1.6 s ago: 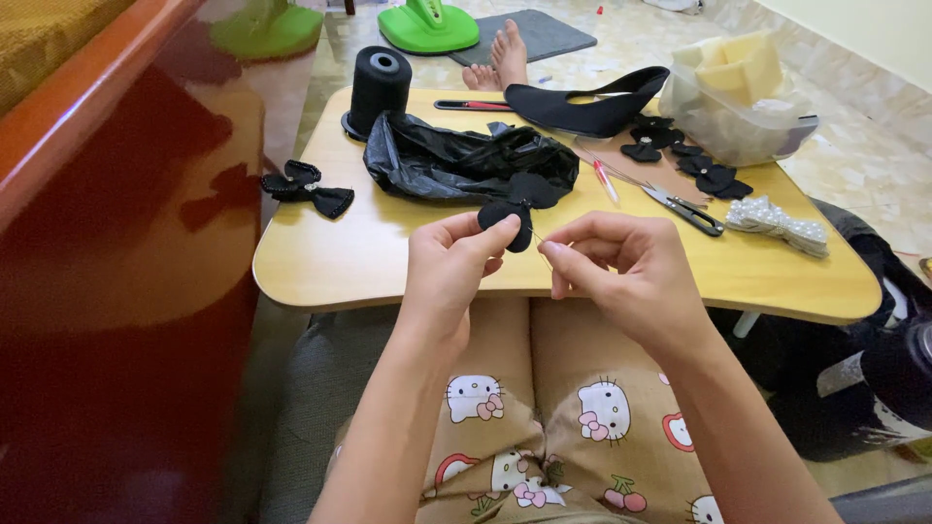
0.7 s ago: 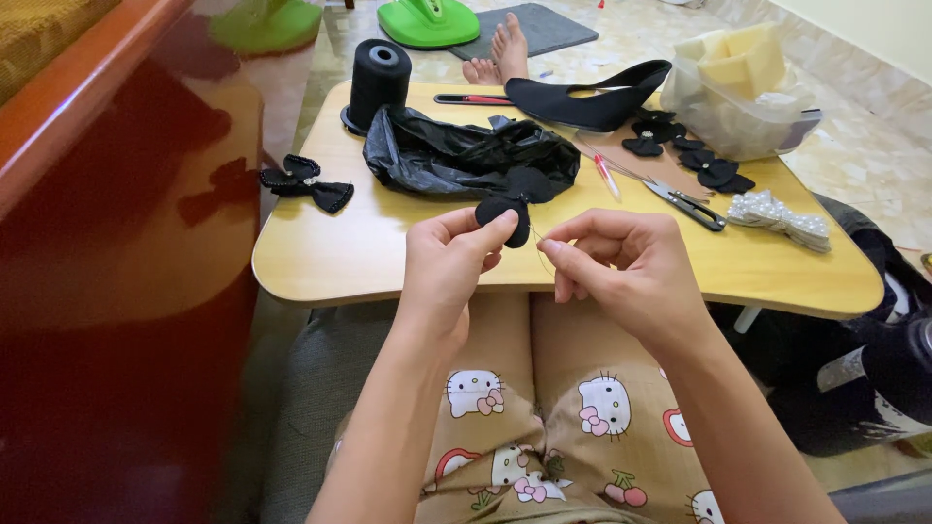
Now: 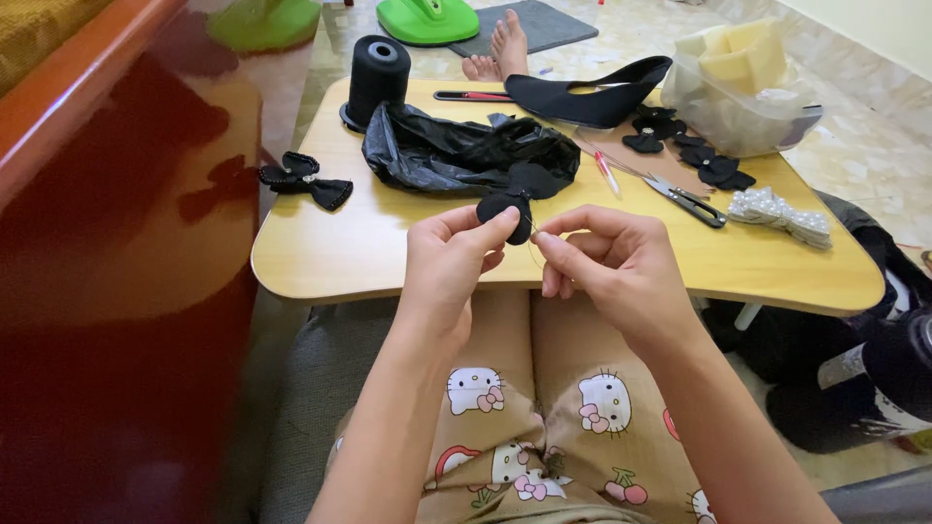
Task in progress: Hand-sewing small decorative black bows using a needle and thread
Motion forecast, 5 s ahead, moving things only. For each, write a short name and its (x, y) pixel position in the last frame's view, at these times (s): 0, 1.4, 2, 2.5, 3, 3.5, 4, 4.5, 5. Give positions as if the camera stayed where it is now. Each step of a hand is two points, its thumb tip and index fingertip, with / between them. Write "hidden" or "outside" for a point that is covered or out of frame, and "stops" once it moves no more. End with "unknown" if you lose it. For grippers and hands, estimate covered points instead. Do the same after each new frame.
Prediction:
plain black fabric bow: (518, 198) (525, 204) (522, 211) (505, 195) (513, 181) (516, 180) (514, 192) (476, 231) (496, 239)
sewing needle with thread: (533, 229) (534, 215) (533, 213) (588, 177) (537, 215) (536, 216) (592, 198) (577, 192) (574, 185)
left hand: (519, 213)/(515, 218) (528, 216)/(526, 218) (525, 234)/(520, 234) (510, 223)/(505, 218) (517, 207)/(511, 205) (521, 206)/(515, 206) (519, 216)/(514, 214) (478, 238)/(456, 192) (515, 238)/(512, 237)
right hand: (542, 240)/(531, 234) (532, 223)/(566, 223) (536, 219)/(539, 226) (593, 181)/(590, 178) (541, 226)/(542, 207) (543, 226)/(539, 209) (606, 193)/(603, 191) (585, 186)/(589, 189) (582, 183)/(582, 186)

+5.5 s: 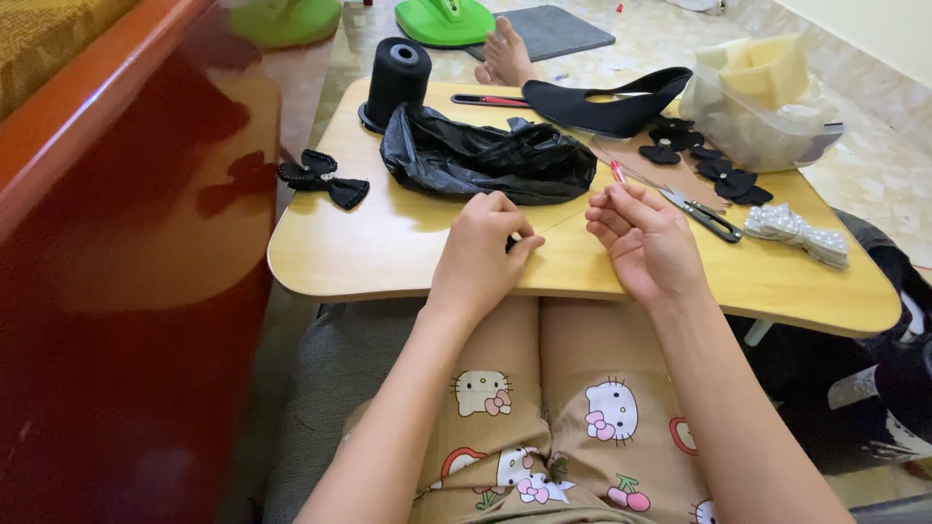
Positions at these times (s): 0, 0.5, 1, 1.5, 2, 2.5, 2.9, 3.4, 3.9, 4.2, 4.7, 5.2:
sewing needle with thread: (603, 189) (578, 205) (571, 226) stops
right hand: (613, 188)/(608, 189) (580, 205)/(589, 187) (685, 213)/(685, 207) (687, 215)/(682, 216) (689, 215)/(680, 216) (687, 216)/(681, 217) (687, 216)/(681, 216) (683, 214)/(681, 218) (691, 216)/(686, 202) stops

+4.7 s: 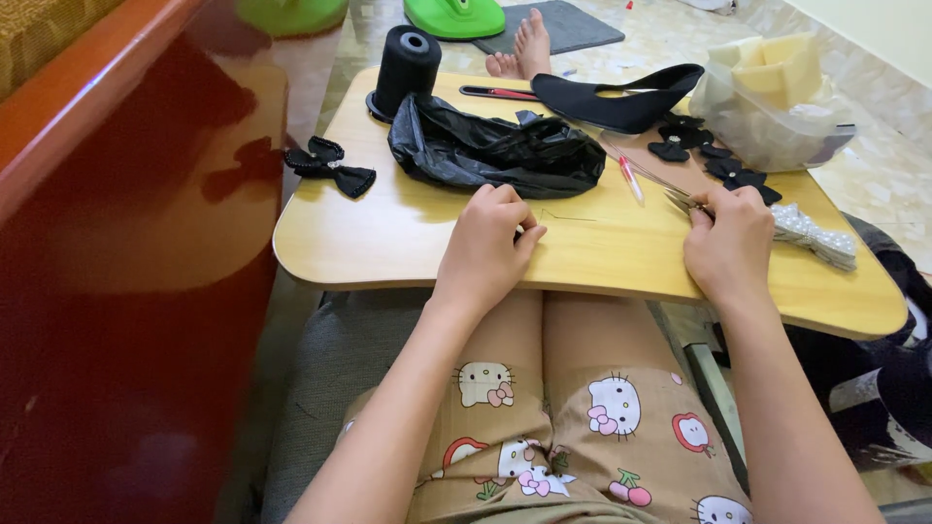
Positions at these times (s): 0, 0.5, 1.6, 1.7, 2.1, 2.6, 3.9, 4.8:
plain black fabric bow: (518, 234) (518, 234) (519, 234) (519, 234) (518, 235) (515, 234) (500, 229) (500, 229)
left hand: (541, 228)/(530, 237) (540, 228)/(528, 237) (541, 228)/(529, 237) (540, 229)/(530, 235) (541, 229)/(529, 237) (540, 228)/(532, 235) (516, 186)/(518, 192) (510, 187)/(515, 193)
right hand: (701, 213)/(692, 196) (702, 213)/(693, 200) (702, 203)/(693, 190) (701, 204)/(693, 192) (700, 205)/(692, 193) (701, 189)/(692, 178) (530, 201)/(530, 226) (521, 206)/(527, 224)

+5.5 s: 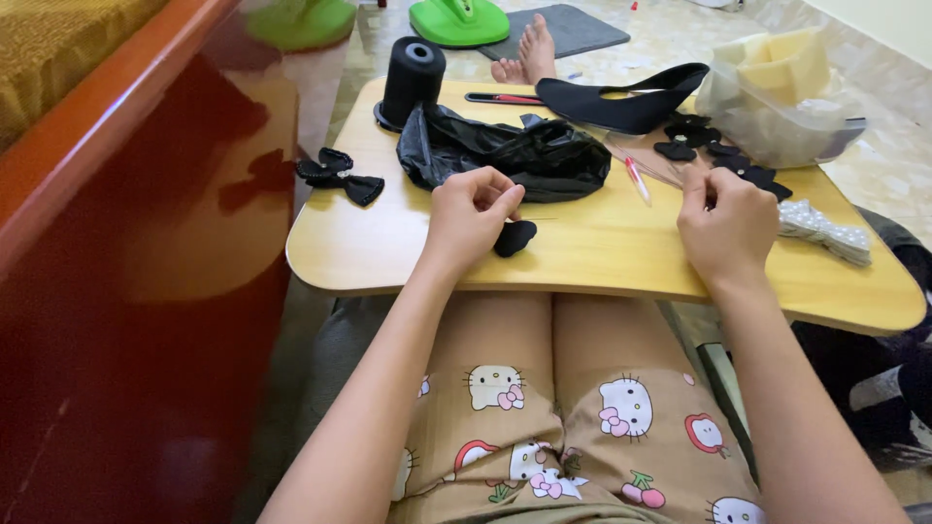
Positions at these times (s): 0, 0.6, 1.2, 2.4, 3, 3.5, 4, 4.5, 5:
sewing needle with thread: (588, 221) (588, 221) (588, 221) (588, 221) (588, 221) (579, 220) (569, 219) (559, 218) (575, 210)
black-handled metal thread snips: (709, 199) (695, 205) (683, 207) (683, 210) (680, 210) (688, 219) stops
left hand: (520, 192)/(515, 206) (522, 194)/(519, 208) (523, 197)/(520, 212) (525, 197)/(522, 211) (526, 197)/(521, 209) (517, 174)/(515, 184) (561, 211)/(557, 224) (525, 190)/(524, 205) (515, 198)/(514, 201)
right hand: (695, 169)/(703, 209) (679, 186)/(686, 199) (668, 194)/(676, 199) (677, 198)/(681, 199) (674, 200)/(678, 202) (687, 178)/(681, 182) (550, 178)/(535, 181) (561, 210)/(552, 218) (580, 209)/(571, 210)

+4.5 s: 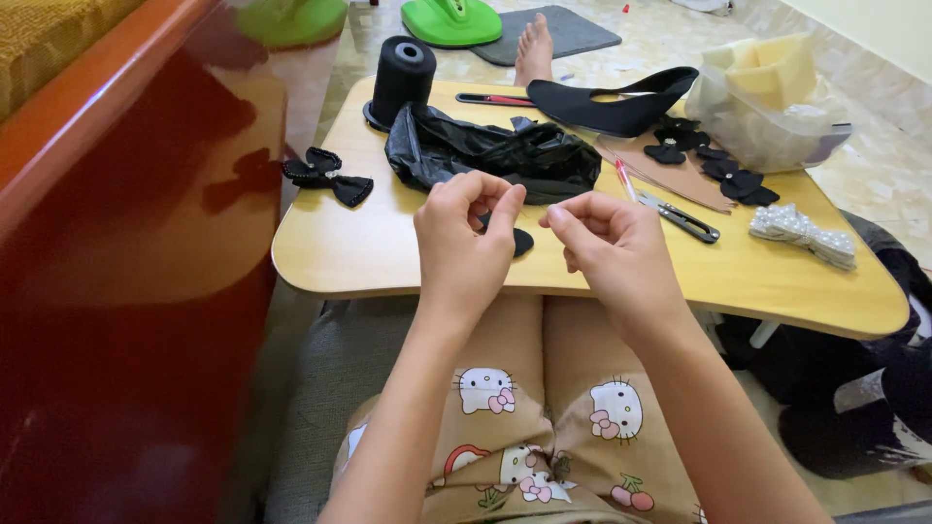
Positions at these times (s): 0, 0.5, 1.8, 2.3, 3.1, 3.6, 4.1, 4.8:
left hand: (517, 189)/(515, 205) (506, 197)/(505, 201) (536, 214)/(546, 218) (538, 215)/(545, 224) (534, 218)/(538, 229) (532, 218)/(530, 224) (522, 216)/(521, 224) (504, 210)/(508, 219)
right hand: (552, 210)/(543, 218) (571, 209)/(562, 210) (556, 219)/(546, 220) stops

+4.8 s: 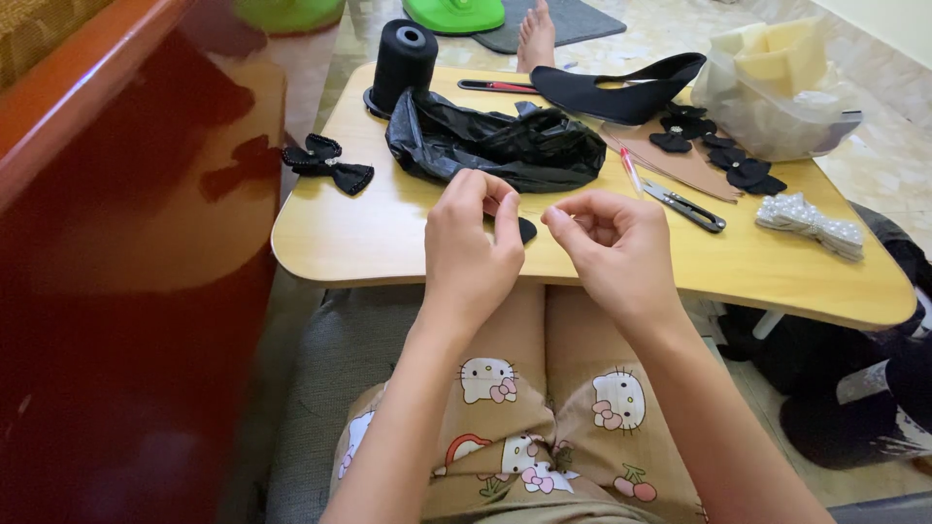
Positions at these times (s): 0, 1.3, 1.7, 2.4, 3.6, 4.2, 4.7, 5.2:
sewing needle with thread: (549, 213) (542, 214) (543, 215) (556, 213) (555, 202) (445, 141) (463, 149) (462, 148)
left hand: (509, 196)/(512, 206) (528, 213)/(524, 218) (510, 193)/(511, 203) (331, 173)/(356, 186) (546, 200)/(554, 186) (443, 140)/(451, 137) (458, 153)/(467, 144) (455, 153)/(466, 145)
right hand: (555, 212)/(548, 211) (554, 213)/(548, 210) (553, 216)/(550, 214) (565, 214)/(560, 213) (541, 207)/(516, 224) (650, 147)/(650, 147) (618, 174)/(622, 158) (616, 180)/(623, 168)

